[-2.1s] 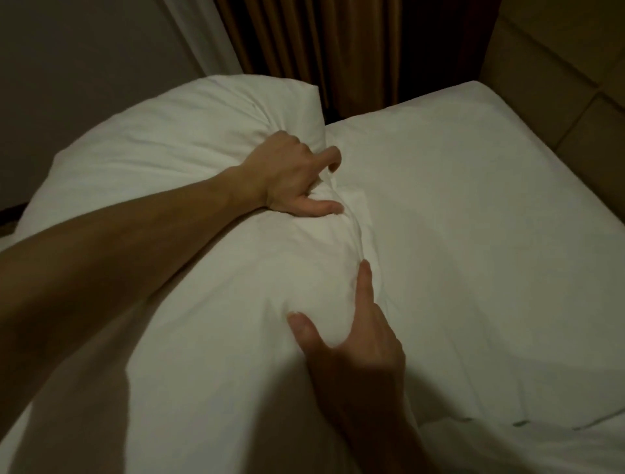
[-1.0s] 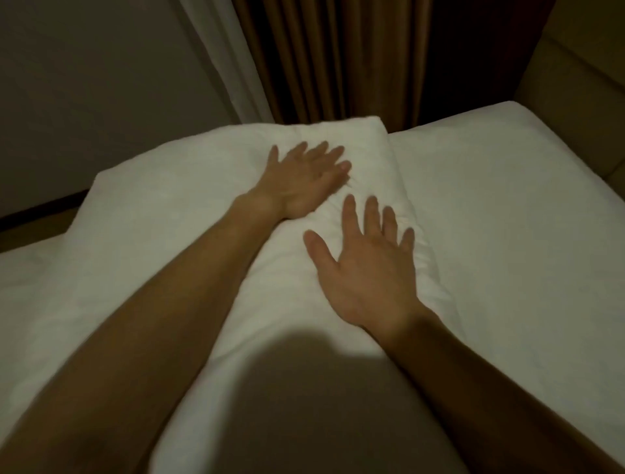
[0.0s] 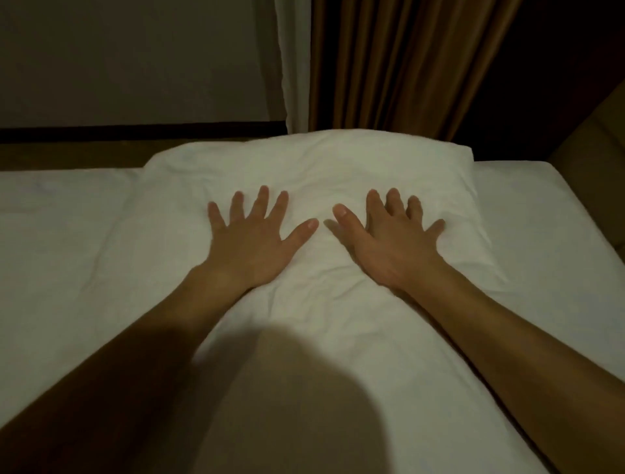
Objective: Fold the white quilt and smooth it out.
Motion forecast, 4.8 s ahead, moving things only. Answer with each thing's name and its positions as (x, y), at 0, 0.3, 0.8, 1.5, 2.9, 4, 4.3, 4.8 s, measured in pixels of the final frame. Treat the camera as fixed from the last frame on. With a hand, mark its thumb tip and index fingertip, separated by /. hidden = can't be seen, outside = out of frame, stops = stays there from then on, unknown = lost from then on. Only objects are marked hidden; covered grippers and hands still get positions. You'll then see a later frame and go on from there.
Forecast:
white folded quilt: (303, 323) (301, 337) (313, 437) (355, 443) (279, 415) (279, 415) (292, 446) (295, 400)
left hand: (311, 232)/(282, 191) (311, 329)/(273, 264) outside/(271, 405) outside outside outside outside outside
right hand: (339, 219)/(373, 197) (329, 299)/(370, 250) outside/(395, 378) outside outside outside outside outside

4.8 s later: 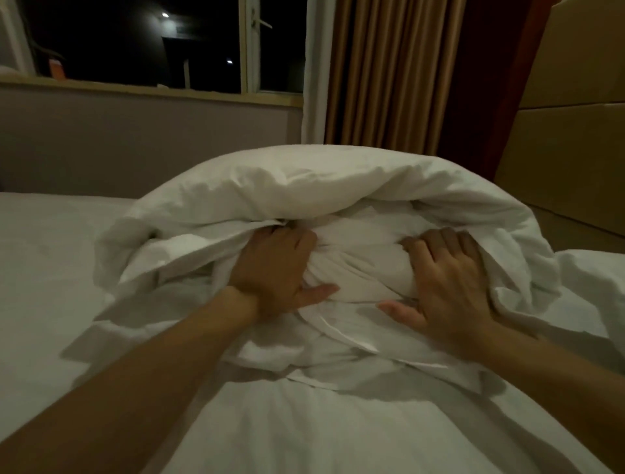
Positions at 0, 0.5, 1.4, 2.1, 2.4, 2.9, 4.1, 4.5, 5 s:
white folded quilt: (332, 230) (311, 231) (330, 234) (350, 227) (350, 243) (318, 256) (300, 250) (304, 243) (337, 244)
left hand: (335, 281)/(305, 246) (299, 287)/(265, 270) (402, 243)/(368, 206) (423, 291)/(398, 242) (314, 338)/(296, 287) (251, 344)/(249, 301) (245, 343)/(234, 296) (283, 380)/(277, 330) (518, 403)/(503, 333)
right hand: (377, 287)/(412, 248) (362, 301)/(397, 276) (438, 222)/(454, 230) (504, 260)/(494, 269) (380, 312)/(378, 273) (320, 353)/(339, 301) (373, 343)/(396, 284) (456, 388)/(446, 316) (562, 293)/(559, 229)

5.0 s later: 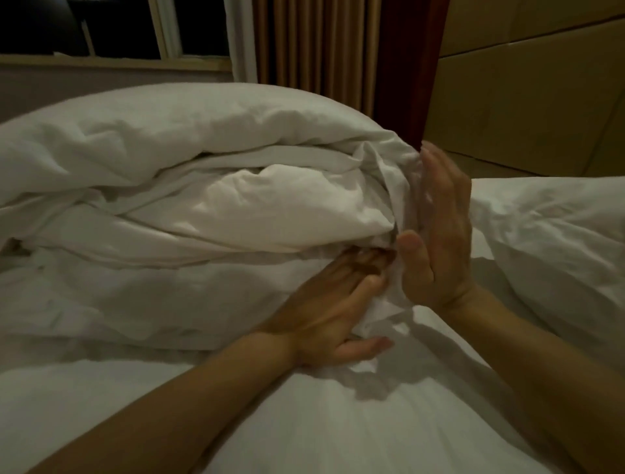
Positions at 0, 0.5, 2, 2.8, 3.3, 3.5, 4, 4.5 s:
white folded quilt: (200, 191) (197, 199) (259, 199) (246, 180) (261, 189) (260, 190) (250, 236) (228, 274)
left hand: (394, 324)/(388, 263) (374, 314)/(360, 255) (155, 328)/(121, 229) (148, 243)/(112, 181) (154, 279)/(145, 203) (134, 285)/(145, 217) outside unknown
right hand: (404, 207)/(419, 150) (420, 189)/(406, 177) (186, 334)/(217, 221) (200, 277)/(249, 177) (236, 280)/(254, 219) (241, 279)/(248, 234) (197, 417)/(224, 319) unknown

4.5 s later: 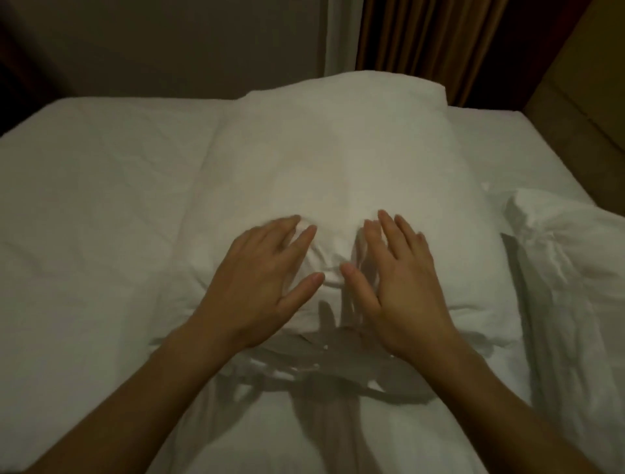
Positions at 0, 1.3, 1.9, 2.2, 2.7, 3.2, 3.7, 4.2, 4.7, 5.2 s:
white folded quilt: (337, 215) (337, 215) (330, 192) (339, 209) (316, 184) (333, 206) (333, 188) (328, 201) (333, 203) (354, 210)
left hand: (317, 270)/(306, 229) (336, 103)/(327, 96) (328, 79)/(308, 95) (330, 108)/(311, 122) (293, 67)/(278, 88) (322, 110)/(323, 125) (308, 72)/(296, 98) (283, 93)/(273, 122) (306, 89)/(290, 118) (340, 95)/(320, 120)
right hand: (346, 261)/(365, 218) (339, 99)/(357, 87) (348, 82)/(365, 107) (351, 104)/(373, 132) (308, 63)/(328, 94) (320, 84)/(331, 118) (318, 70)/(339, 101) (325, 86)/(345, 115) (386, 92)/(399, 122) (417, 105)/(442, 129)

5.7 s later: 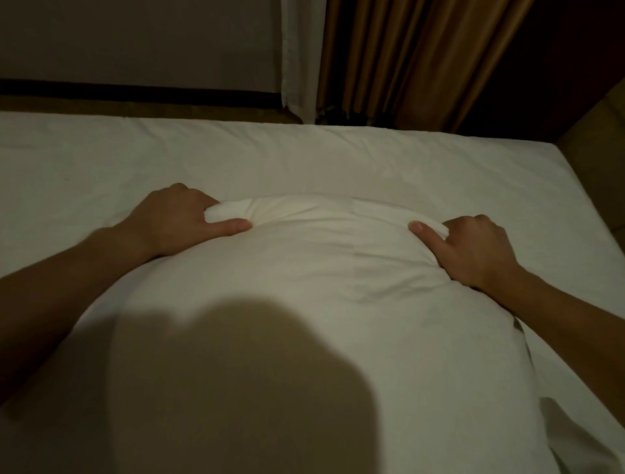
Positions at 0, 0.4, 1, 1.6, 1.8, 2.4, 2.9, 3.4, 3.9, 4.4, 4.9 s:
white folded quilt: (303, 342) (298, 343) (293, 345) (268, 399) (268, 399) (268, 399) (236, 366) (252, 370) (229, 354) (297, 377) (297, 377)
left hand: (248, 224)/(233, 210) (245, 223)/(230, 215) (298, 226)/(268, 219) (273, 403)/(259, 306) (318, 385)/(283, 292) outside outside outside outside outside unknown
right hand: (412, 224)/(455, 256) (406, 224)/(453, 257) (322, 210)/(359, 234) (319, 379)/(355, 286) (358, 383)/(397, 304) outside outside outside outside outside unknown

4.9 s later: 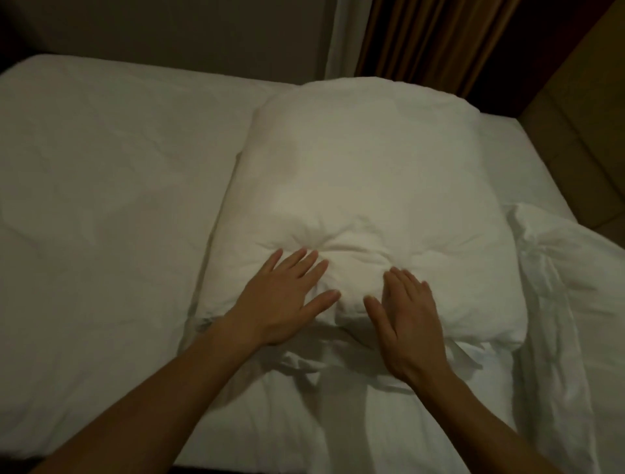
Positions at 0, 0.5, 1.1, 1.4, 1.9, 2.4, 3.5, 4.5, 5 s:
white pillow: (581, 337) (581, 337) (581, 337) (581, 337) (608, 396) outside (534, 40) (391, 104) (409, 102)
left hand: (332, 292)/(327, 255) (548, 321)/(503, 268) outside outside outside/(590, 314) outside/(620, 280) outside (368, 51)/(319, 55) (426, 90)/(393, 68)
right hand: (371, 293)/(384, 276) (609, 337)/(598, 311) outside outside outside outside outside (457, 44)/(469, 70) (432, 89)/(448, 71)

